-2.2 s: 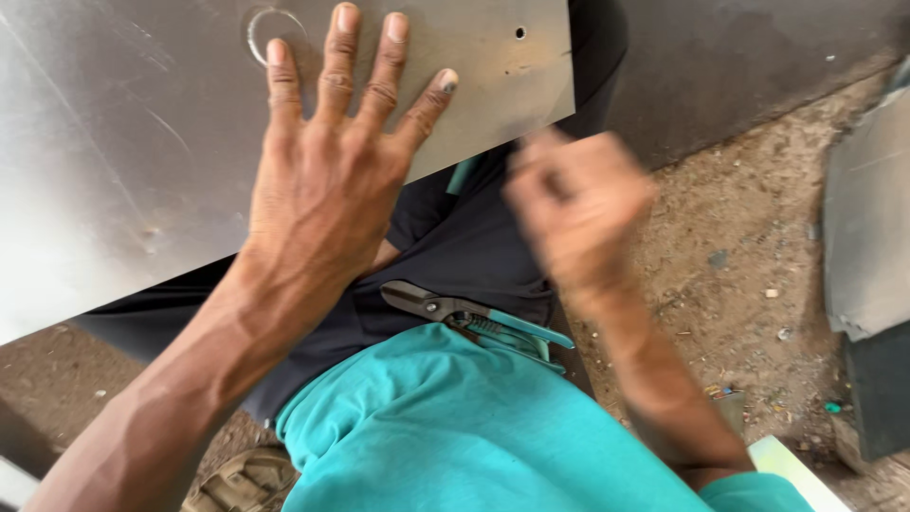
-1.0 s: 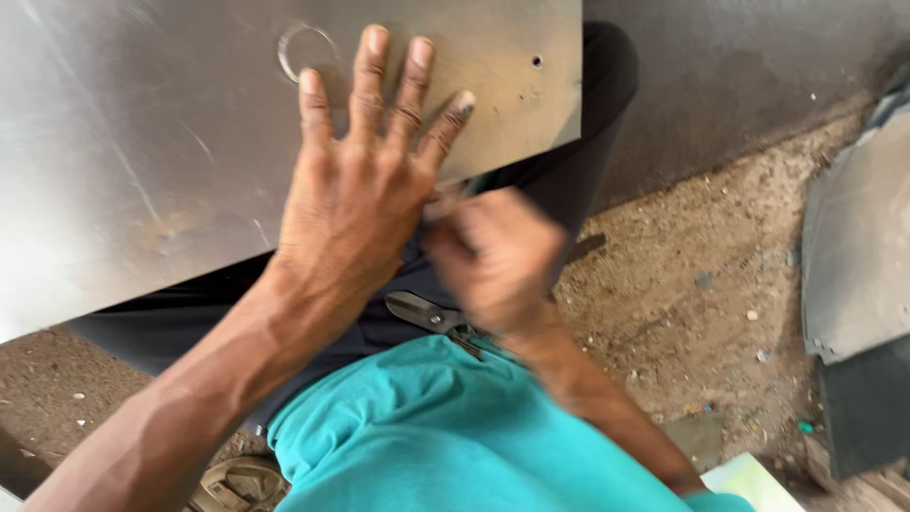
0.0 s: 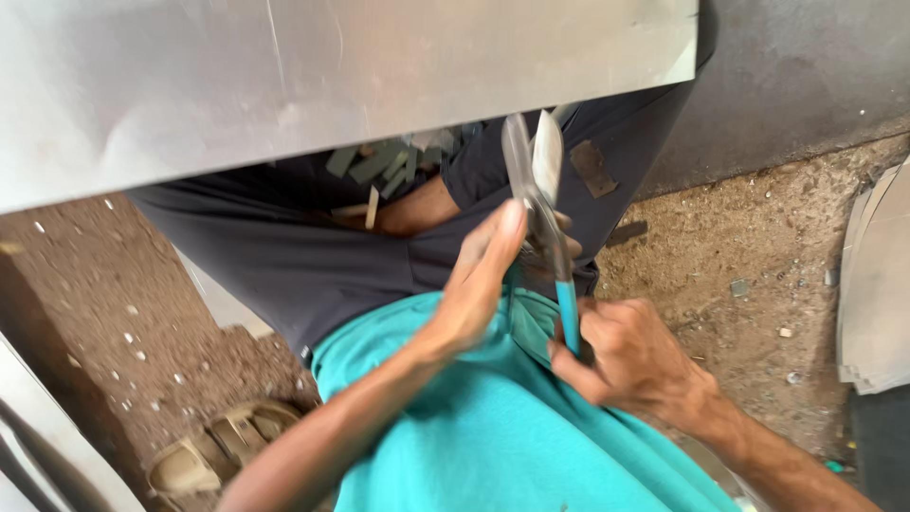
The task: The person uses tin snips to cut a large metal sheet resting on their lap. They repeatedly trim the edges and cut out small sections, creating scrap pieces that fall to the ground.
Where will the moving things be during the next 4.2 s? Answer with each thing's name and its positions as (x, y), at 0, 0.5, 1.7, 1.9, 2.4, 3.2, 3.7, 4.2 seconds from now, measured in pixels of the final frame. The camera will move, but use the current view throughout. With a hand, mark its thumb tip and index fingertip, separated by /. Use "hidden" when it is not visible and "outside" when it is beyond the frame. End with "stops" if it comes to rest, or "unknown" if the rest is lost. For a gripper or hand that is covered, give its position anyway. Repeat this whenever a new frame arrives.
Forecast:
large metal sheet: (313, 78) (313, 78) (292, 55) (302, 104) (248, 200) (283, 149) (373, 115) (373, 121)
tin snips with teal handles: (546, 228) (596, 326) (642, 254) (634, 270) (469, 225) (509, 204) (531, 213) (533, 185)
left hand: (499, 208)/(537, 232) (532, 295)/(536, 326) (572, 58)/(570, 66) (447, 166)/(445, 159) (365, 262)/(373, 246) (388, 196)/(391, 183) (493, 144)/(496, 140) (493, 154)/(492, 150)
right hand: (573, 351)/(585, 347) (605, 315)/(588, 280) (659, 324)/(649, 282) (658, 291)/(637, 250) (555, 267)/(519, 249) (543, 296)/(510, 261) (523, 309)/(500, 268) (522, 273)/(509, 262)

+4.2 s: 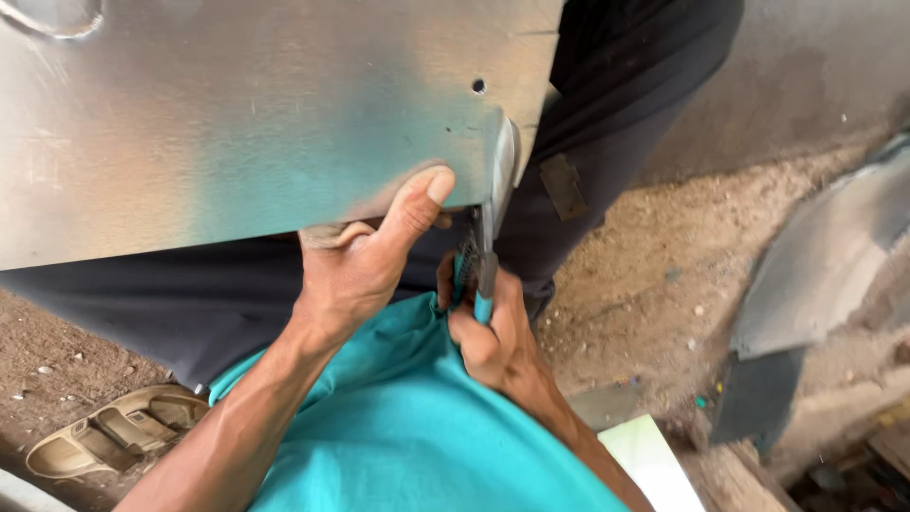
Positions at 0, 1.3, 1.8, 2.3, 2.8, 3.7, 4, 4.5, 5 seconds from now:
large metal sheet: (263, 117) (145, 107) (166, 25) (294, 20) (201, 92) outside outside outside (100, 145)
tin snips with teal handles: (488, 220) (571, 228) (558, 215) (516, 196) (531, 245) (427, 242) (420, 242) (460, 250) (491, 228)
left hand: (440, 186)/(439, 170) (555, 90)/(539, 59) (413, 140)/(413, 131) (508, 130)/(509, 116) (451, 168)/(448, 172) (263, 303)/(221, 251) (276, 301)/(236, 246) (233, 296)/(195, 261) (386, 164)/(388, 138)
right hand: (463, 317)/(450, 294) (534, 296)/(528, 290) (510, 308)/(489, 262) (468, 297)/(452, 260) (512, 326)/(503, 307) (500, 320)/(479, 274) (480, 297)/(475, 279) (517, 299)/(515, 285) (477, 333)/(453, 289)

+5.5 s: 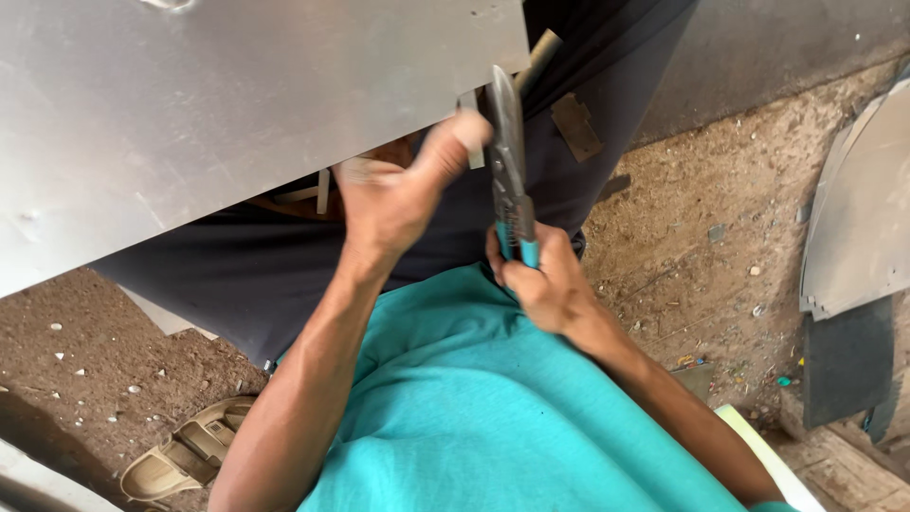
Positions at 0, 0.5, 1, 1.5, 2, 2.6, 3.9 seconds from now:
large metal sheet: (227, 102) (200, 113) (212, 135) (207, 134) (144, 130) (142, 132) (68, 268)
tin snips with teal handles: (510, 178) (557, 201) (462, 187) (471, 160) (449, 154) (539, 129) (329, 157)
left hand: (466, 128)/(450, 115) (107, 198)/(101, 183) (269, 165)/(292, 148) (267, 171)/(277, 151) (387, 74)/(383, 48) (441, 36)/(445, 52) (127, 241)/(156, 219)
right hand: (514, 273)/(502, 262) (568, 277)/(542, 257) (519, 262)/(492, 243) (547, 214)/(541, 214) (432, 278)/(422, 251) (559, 222)/(553, 207) (418, 210)/(384, 195)

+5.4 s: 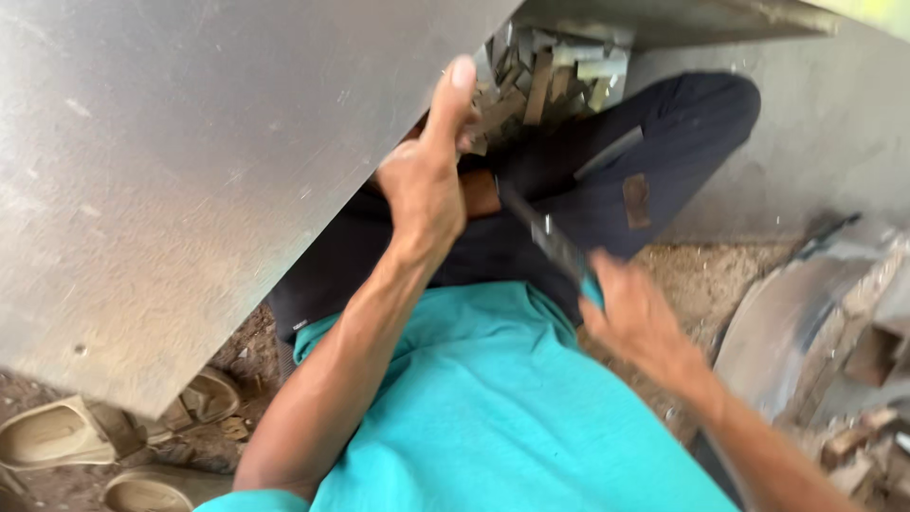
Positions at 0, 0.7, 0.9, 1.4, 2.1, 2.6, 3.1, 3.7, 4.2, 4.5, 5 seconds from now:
large metal sheet: (192, 164) (154, 146) (92, 142) (133, 125) (375, 77) (369, 84) (352, 55) (369, 71) (353, 55) (364, 72) (356, 81)
tin snips with teal handles: (555, 242) (604, 301) stops
small dark metal marking gauge: hidden hidden hidden hidden (625, 159) (631, 110) (635, 140) (657, 100) (669, 89) (676, 81) (576, 163)
left hand: (453, 87)/(463, 101) (206, 252)/(75, 247) outside (34, 335)/(28, 349) (498, 182)/(500, 204) (504, 187)/(506, 212) (503, 187)/(502, 214) (508, 184)/(504, 220) (505, 170)/(496, 201) (505, 183)/(502, 215) (497, 185)/(488, 221)
right hand: (582, 289)/(593, 270) (399, 197)/(387, 163) (400, 199)/(384, 164) (397, 180)/(394, 171) (628, 171)/(649, 148) (629, 133)/(639, 124) (649, 131)/(625, 115) (683, 125)/(661, 100) (566, 266)/(556, 255) (708, 95)/(689, 64) (592, 180)/(573, 171)

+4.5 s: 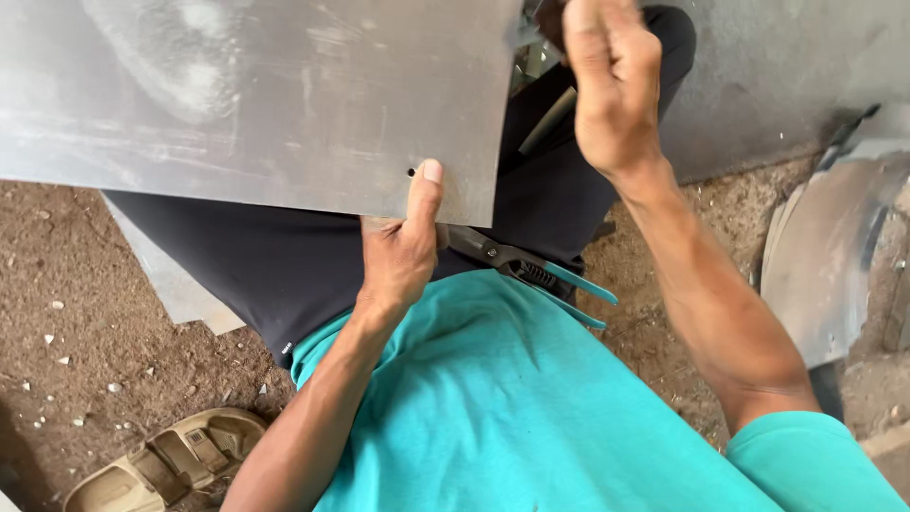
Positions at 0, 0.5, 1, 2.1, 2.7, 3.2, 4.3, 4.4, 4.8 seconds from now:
large metal sheet: (263, 102) (265, 113) (333, 95) (426, 102) (289, 116) (274, 94) (253, 113) (246, 121) (265, 96)
tin snips with teal handles: (519, 265) (519, 265) (510, 268) (571, 234) (508, 245) (427, 209) (386, 210) (379, 210) (475, 219)
small dark metal marking gauge: (546, 20) (487, 130) hidden hidden hidden hidden hidden hidden hidden
rectangular metal offcut: hidden hidden hidden hidden hidden hidden (297, 215) (296, 217) (239, 243)
left hand: (431, 169)/(440, 200) (429, 174)/(434, 210) (379, 170)/(366, 150) (559, 167)/(554, 159) (226, 160)/(228, 167) (295, 218)/(302, 221) (320, 236)/(326, 237) (319, 241)/(323, 236) (267, 226)/(238, 200)
right hand: (579, 23)/outside (508, 141)/(486, 138) (574, 304)/(581, 280) (576, 307)/(561, 305) (551, 286)/(528, 276) (488, 263)/(439, 239) (434, 248)/(431, 243) (439, 246)/(437, 241) (518, 247)/(512, 244)

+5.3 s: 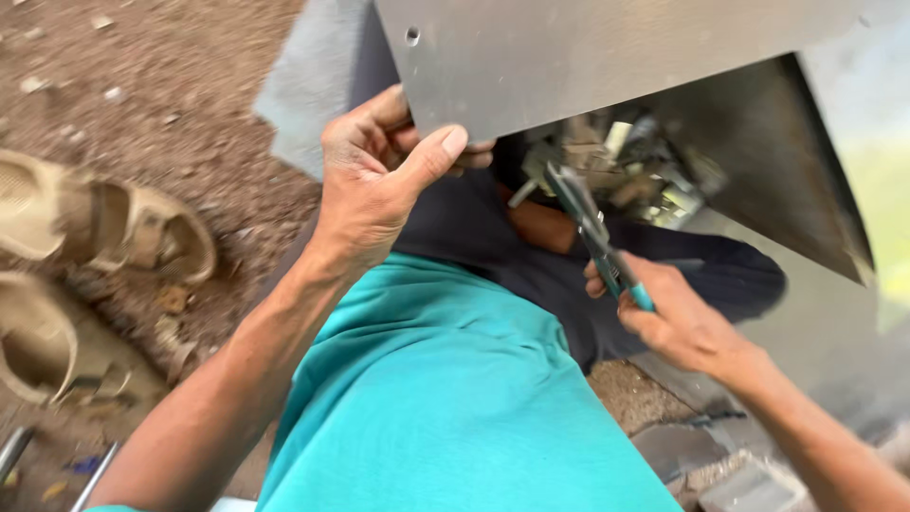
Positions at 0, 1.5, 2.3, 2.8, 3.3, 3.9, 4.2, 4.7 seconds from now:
large metal sheet: (583, 50) (635, 191) (600, 181) (554, 107) (523, 82) (533, 96) (532, 95) (525, 100)
tin snips with teal handles: (594, 235) (604, 338) (592, 323) (567, 275) (648, 230) (654, 204) (606, 236) (619, 209)
left hand: (474, 140)/(483, 108) (680, 295)/(673, 283) (637, 288)/(633, 279) (595, 189)/(576, 163) (593, 169)/(577, 143) (570, 151)/(567, 144) (581, 146)/(567, 143) (567, 144)/(563, 150)
right hand: (631, 314)/(599, 272) (564, 397)/(560, 343) (555, 361)/(548, 346) (597, 340)/(602, 330) (660, 313)/(638, 279) (705, 273)/(691, 264) (599, 330)/(573, 285) (623, 289)/(611, 270)

